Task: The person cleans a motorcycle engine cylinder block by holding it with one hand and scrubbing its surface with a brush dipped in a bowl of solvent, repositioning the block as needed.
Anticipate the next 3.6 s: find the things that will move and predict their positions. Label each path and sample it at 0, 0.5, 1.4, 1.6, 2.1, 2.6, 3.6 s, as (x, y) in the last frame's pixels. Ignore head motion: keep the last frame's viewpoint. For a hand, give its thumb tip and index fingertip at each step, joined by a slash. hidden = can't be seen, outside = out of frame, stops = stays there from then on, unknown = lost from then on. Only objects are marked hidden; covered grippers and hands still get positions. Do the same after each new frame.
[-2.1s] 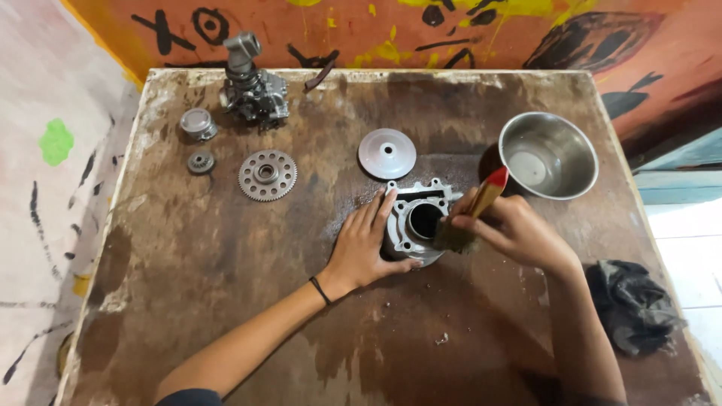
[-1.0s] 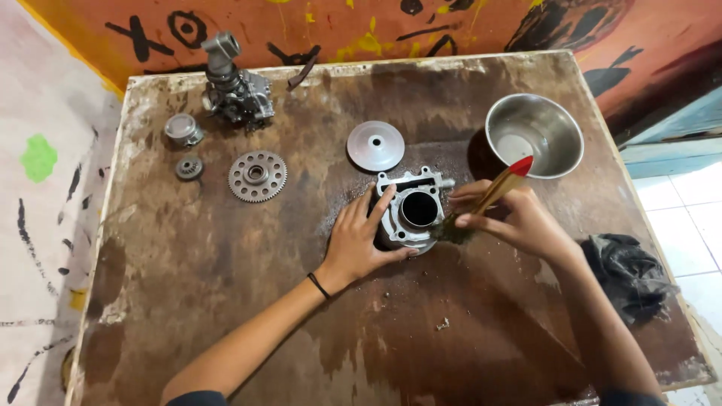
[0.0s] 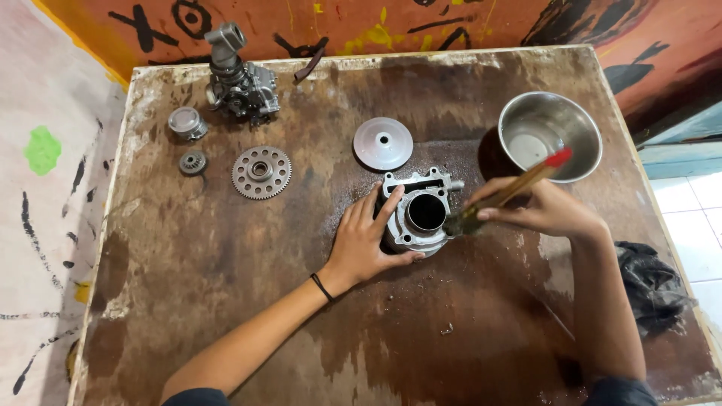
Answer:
wooden brush with red tip: (508, 192) (503, 193) (508, 184) (510, 188) (492, 211) (489, 210) (497, 210)
right hand: (483, 215)/(473, 202) (479, 211)/(466, 197) (474, 207)/(464, 192) (475, 207)/(465, 193) (468, 233)/(459, 218) (466, 229)/(459, 212) (472, 229)/(462, 215)

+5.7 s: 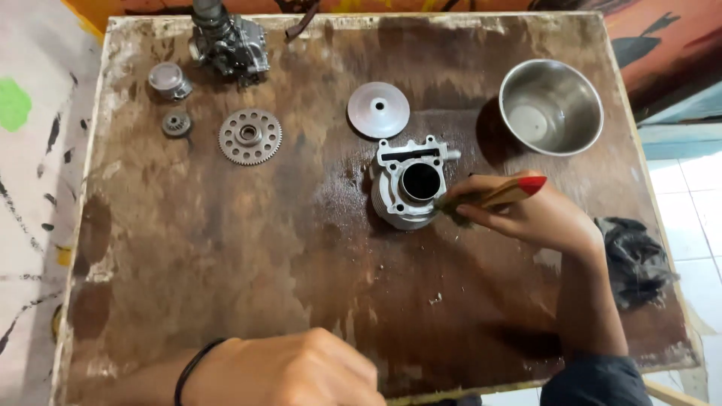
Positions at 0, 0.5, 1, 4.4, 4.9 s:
wooden brush with red tip: (490, 197) (488, 202) (489, 197) (434, 263) (436, 276)
right hand: (463, 218)/(451, 202) (457, 214)/(447, 197) (458, 212)/(445, 190) (418, 249)/(405, 234) (421, 265)/(411, 244)

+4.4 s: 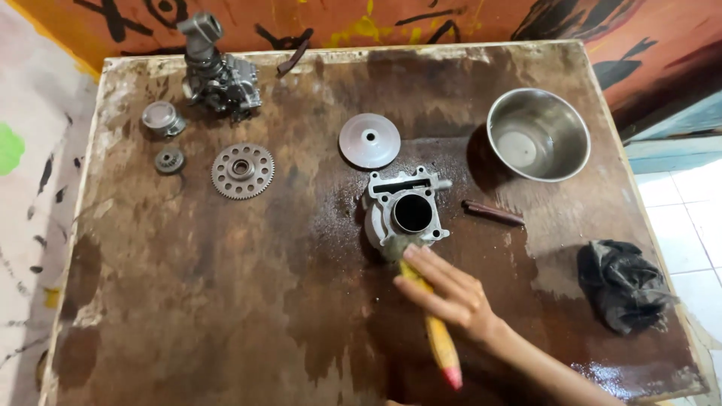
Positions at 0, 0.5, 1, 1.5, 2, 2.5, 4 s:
finned metal engine cylinder block: (405, 213) (405, 213) (405, 213) (405, 213) (402, 223) (408, 225) (405, 241)
wooden brush with red tip: (426, 307) (429, 319) (430, 323) (423, 320) (426, 320) (424, 327) (462, 243)
right hand: (410, 292)/(395, 278) (414, 307)/(402, 286) (410, 293)/(407, 278) (407, 300)/(400, 288) (402, 303)/(400, 290) (397, 311)/(393, 300) (442, 236)/(457, 240)

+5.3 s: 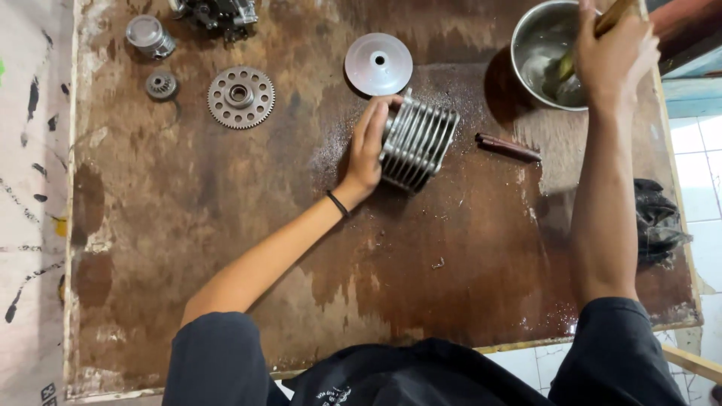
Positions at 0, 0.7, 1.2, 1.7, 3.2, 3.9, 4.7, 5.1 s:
finned metal engine cylinder block: (417, 143) (426, 166) (431, 168) (438, 157) (430, 161) stops
wooden brush with red tip: (592, 39) (461, 124) (467, 115) (464, 124) (444, 99) (460, 80) (465, 146) (459, 149)
left hand: (382, 109)/(403, 110) (405, 186)/(386, 116) (419, 211)/(399, 110) (431, 198)/(414, 117) (427, 199)/(397, 121) stops
right hand: (592, 7)/(611, 21) (417, 130)/(431, 107) (424, 142)/(436, 129) (426, 159)/(448, 145) (412, 118)/(432, 104) (421, 124)/(435, 115) (441, 167)/(432, 141) (438, 164)/(431, 137)

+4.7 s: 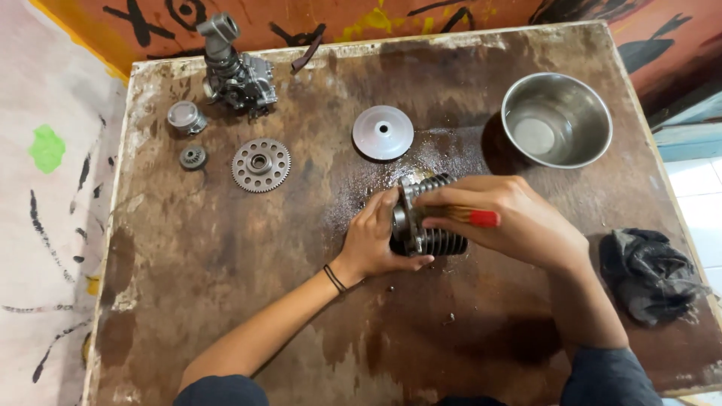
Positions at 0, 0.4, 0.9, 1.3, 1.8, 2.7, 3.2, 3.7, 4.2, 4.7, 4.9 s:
wooden brush with red tip: (453, 213) (448, 215) (447, 247) (451, 220) (452, 218) (438, 190) (447, 182) (425, 188) (435, 197) stops
right hand: (433, 233)/(423, 208) (429, 230)/(422, 205) (435, 256)/(417, 230) (426, 233)/(419, 210) (433, 234)/(418, 209) (425, 202)/(414, 177) (426, 207)/(420, 193) (420, 207)/(416, 194) (424, 208)/(420, 196) (421, 225)/(411, 206) (426, 229)/(416, 212)

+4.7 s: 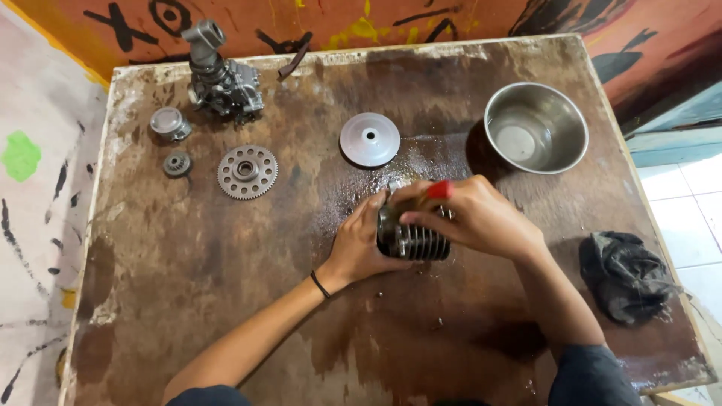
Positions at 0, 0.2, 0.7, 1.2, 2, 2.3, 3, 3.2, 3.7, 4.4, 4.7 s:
wooden brush with red tip: (417, 204) (421, 208) (421, 230) (437, 276) (446, 265) (421, 272) (435, 282) (461, 272) (450, 251) (447, 233) (450, 179)
right hand: (408, 231)/(398, 212) (414, 235)/(403, 218) (419, 243)/(407, 223) (442, 306)/(398, 251) (428, 282)/(412, 266) (413, 284)/(407, 271) (409, 294)/(399, 274) (422, 275)/(412, 254) (425, 252)/(425, 237) (422, 235)/(434, 228) (428, 180)/(434, 182)

